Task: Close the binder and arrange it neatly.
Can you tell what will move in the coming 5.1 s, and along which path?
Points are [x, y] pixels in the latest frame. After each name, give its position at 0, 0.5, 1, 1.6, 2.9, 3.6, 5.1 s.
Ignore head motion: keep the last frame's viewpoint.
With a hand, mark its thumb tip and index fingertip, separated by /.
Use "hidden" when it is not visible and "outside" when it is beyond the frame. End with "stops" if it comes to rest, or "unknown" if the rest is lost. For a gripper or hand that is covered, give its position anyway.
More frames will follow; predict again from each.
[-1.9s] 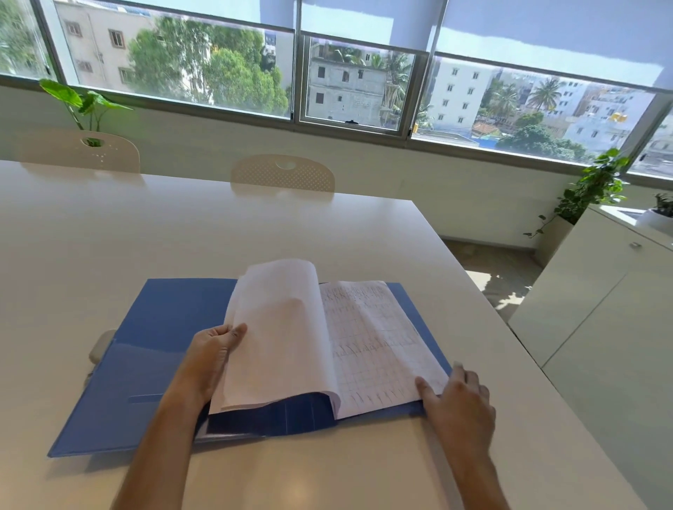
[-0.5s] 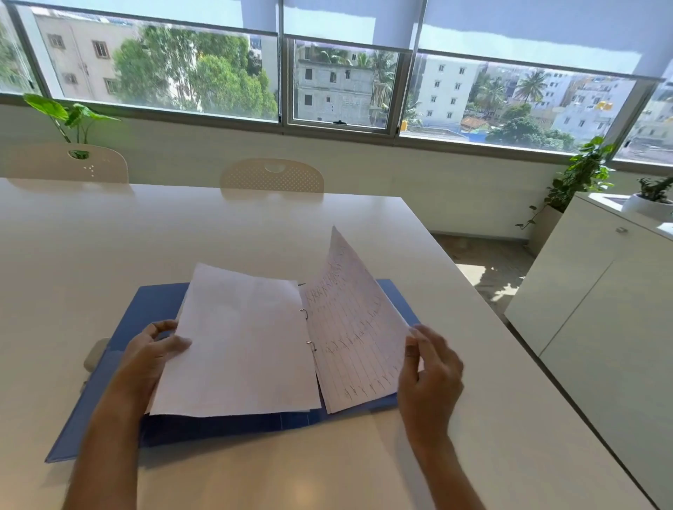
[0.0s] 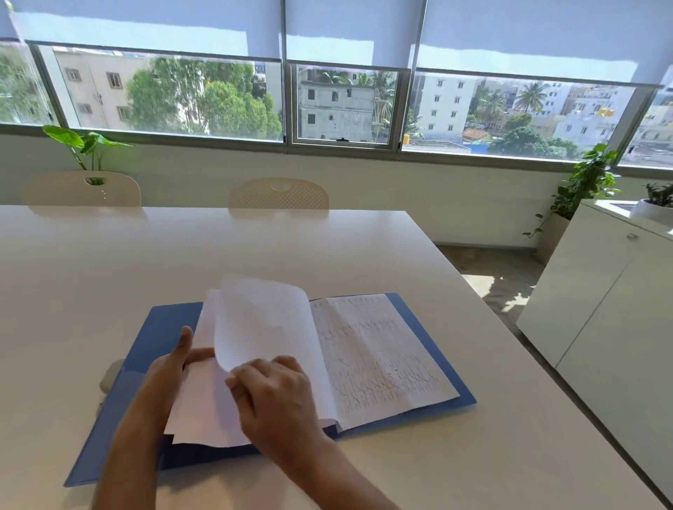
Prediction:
stack of printed paper sheets: [305, 360] [293, 367] [296, 370] [265, 376] [207, 342] [352, 344] [363, 354]
left hand: [189, 328]/[217, 354] [191, 356]/[195, 366] [191, 358]/[191, 341] [201, 348]/[209, 353] [225, 314]/[236, 300] [320, 361]/[318, 347] [335, 365]/[315, 338]
right hand: [230, 373]/[233, 377] [405, 364]/[431, 358] [415, 382]/[430, 390] [354, 336]/[376, 362] [225, 422]/[250, 329] [415, 349]/[424, 336] [417, 353]/[417, 353]

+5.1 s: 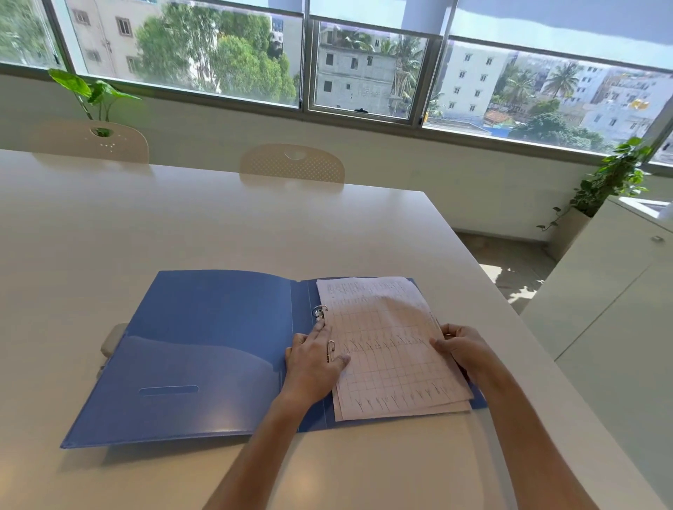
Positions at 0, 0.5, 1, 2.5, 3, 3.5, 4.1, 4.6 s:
blue ring binder: [288, 352] [288, 352] [288, 352] [296, 357] [332, 351] [400, 326] [404, 347] [403, 341]
stack of printed paper sheets: [387, 345] [390, 348] [391, 349] [458, 389] [458, 389] [458, 389] [455, 419] [453, 443]
left hand: [345, 348]/[326, 317] [339, 354]/[331, 323] [329, 369]/[333, 334] [138, 325]/[101, 352] [209, 277]/[231, 263] [353, 324]/[328, 331] [365, 360]/[326, 334] [367, 354]/[351, 343]
right hand: [430, 343]/[431, 343] [426, 345]/[426, 339] [422, 354]/[429, 347] [447, 356]/[462, 352] [446, 356]/[460, 351] [462, 348]/[459, 355] [464, 371]/[467, 345] [466, 377]/[461, 345]

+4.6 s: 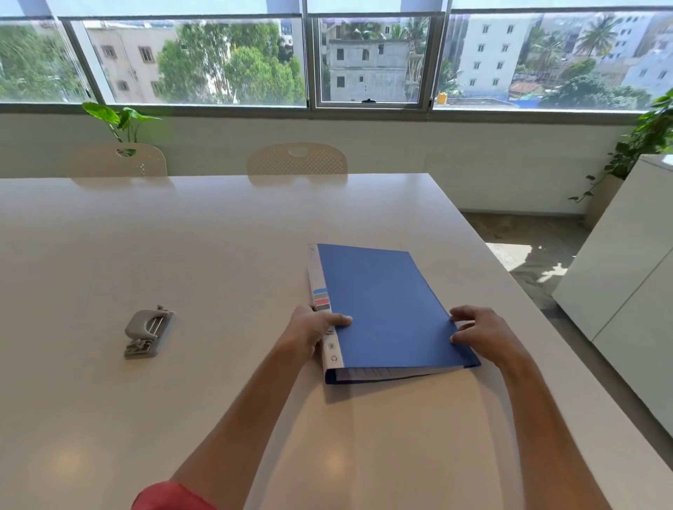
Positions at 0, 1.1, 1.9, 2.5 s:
blue ring binder: [382, 308] [331, 238] [305, 222] [301, 223]
stack of printed paper sheets: [384, 372] [299, 246] [289, 230] [283, 229]
left hand: [352, 324]/[339, 315] [278, 250]/[287, 230] [261, 231]/[269, 217] [261, 235]/[266, 218]
right hand: [456, 342]/[452, 314] [391, 258]/[382, 261] [354, 232]/[352, 239] [354, 239]/[354, 246]

